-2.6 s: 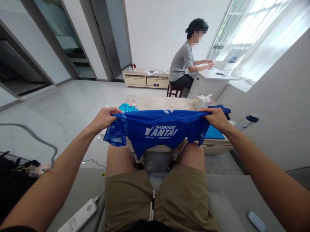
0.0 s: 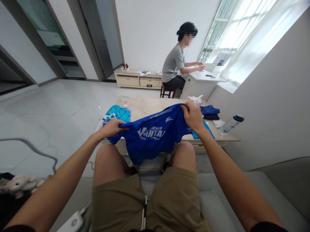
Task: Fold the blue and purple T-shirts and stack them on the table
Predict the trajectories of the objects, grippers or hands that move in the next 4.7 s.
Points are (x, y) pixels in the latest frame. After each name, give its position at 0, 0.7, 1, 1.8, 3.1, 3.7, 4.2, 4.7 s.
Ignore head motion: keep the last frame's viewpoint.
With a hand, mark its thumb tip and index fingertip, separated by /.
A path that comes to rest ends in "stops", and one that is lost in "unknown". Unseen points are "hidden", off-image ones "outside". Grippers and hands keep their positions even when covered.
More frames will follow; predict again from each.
royal blue Yantai Marathon T-shirt: (153, 134) (152, 129) (153, 131) (152, 127) stops
left hand: (128, 127)/(126, 125) (115, 118)/(115, 120) (116, 118)/(116, 119) (143, 121)/(139, 117) (144, 134)/(141, 133) (145, 125)/(145, 124) (146, 128)/(145, 129) (146, 126)/(144, 126)
right hand: (180, 106)/(179, 109) (187, 111)/(187, 114) (186, 113)/(189, 120) (162, 121)/(167, 118) (168, 131)/(171, 131) (168, 122)/(168, 122) (159, 131)/(160, 129) (159, 128)/(160, 128)

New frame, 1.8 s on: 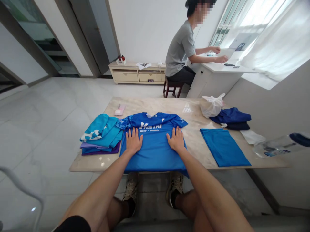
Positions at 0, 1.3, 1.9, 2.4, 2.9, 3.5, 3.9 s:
royal blue Yantai Marathon T-shirt: (154, 142) (157, 149) (158, 144) (157, 146) (155, 144) (157, 144) (158, 145)
left hand: (142, 134)/(137, 128) (142, 161)/(138, 156) (144, 144)/(144, 140) (145, 151)/(144, 150) (145, 146)/(143, 144) (149, 153)/(147, 142) (146, 152)/(144, 144)
right hand: (168, 133)/(175, 128) (177, 154)/(181, 152) (176, 135)/(176, 134) (164, 151)/(165, 146) (164, 147)/(165, 144) (183, 141)/(185, 136) (185, 138)/(189, 137)

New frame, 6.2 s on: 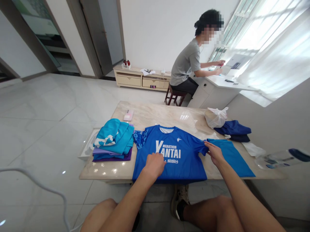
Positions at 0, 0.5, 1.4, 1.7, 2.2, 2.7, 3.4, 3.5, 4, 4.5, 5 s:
royal blue Yantai Marathon T-shirt: (170, 155) (170, 156) (172, 161) (172, 161) (172, 162) (172, 161) (168, 161) (169, 162) (173, 163) (178, 165) (177, 164)
left hand: (165, 162)/(161, 160) (166, 162)/(162, 159) (161, 167)/(158, 159) (160, 167)/(158, 159) (161, 167)/(158, 159) (161, 166)/(158, 160) (154, 154)/(153, 148) (150, 150)/(148, 143) (152, 150)/(147, 145) (167, 155)/(166, 148) (158, 149)/(156, 143)

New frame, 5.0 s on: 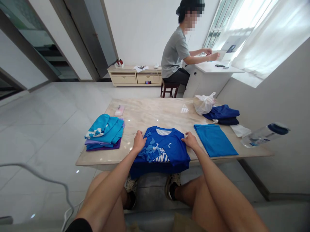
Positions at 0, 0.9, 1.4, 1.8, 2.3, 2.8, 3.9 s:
royal blue Yantai Marathon T-shirt: (162, 150) (158, 176) (155, 163) (152, 133) (153, 132) (155, 135) (155, 135)
left hand: (146, 139)/(144, 134) (137, 159)/(135, 152) (123, 139)/(123, 129) (134, 98)/(134, 97) (132, 129)/(135, 129) (141, 161)/(144, 163) (139, 185)/(145, 179)
right hand: (183, 139)/(185, 135) (182, 146)/(181, 144) (194, 123)/(195, 121) (176, 93)/(177, 94) (173, 128)/(171, 126) (171, 159)/(166, 159) (168, 169)/(162, 171)

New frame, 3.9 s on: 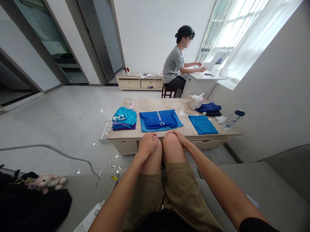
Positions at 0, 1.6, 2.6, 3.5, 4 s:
royal blue Yantai Marathon T-shirt: (160, 120) (156, 123) (160, 127) (157, 129) (157, 129)
left hand: (155, 136)/(157, 136) (176, 118)/(173, 121) (169, 127)/(169, 126) (154, 123)/(151, 124) (156, 121)/(153, 121)
right hand: (170, 132)/(167, 136) (173, 122)/(170, 122) (171, 113)/(173, 116) (162, 127)/(165, 127) (163, 124)/(165, 124)

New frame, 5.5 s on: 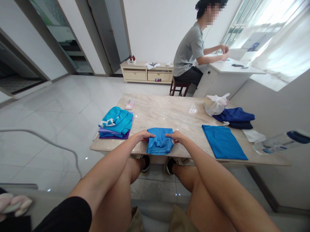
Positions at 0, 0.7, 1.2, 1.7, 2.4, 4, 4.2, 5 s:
royal blue Yantai Marathon T-shirt: (160, 140) (158, 130) (133, 108) (116, 118) stops
plain bright blue T-shirt: (223, 142) (223, 142) (223, 142) (223, 142) (220, 137) (153, 121) (149, 111) hidden
left hand: (157, 136)/(151, 134) (150, 126)/(148, 124) (123, 108)/(119, 107) unknown
right hand: (165, 136)/(169, 137) (165, 128)/(166, 129) (162, 123)/(164, 122) (175, 130)/(177, 130) (217, 144)/(219, 143) (172, 112)/(175, 107) (161, 114)/(163, 110) (180, 120)/(180, 120)

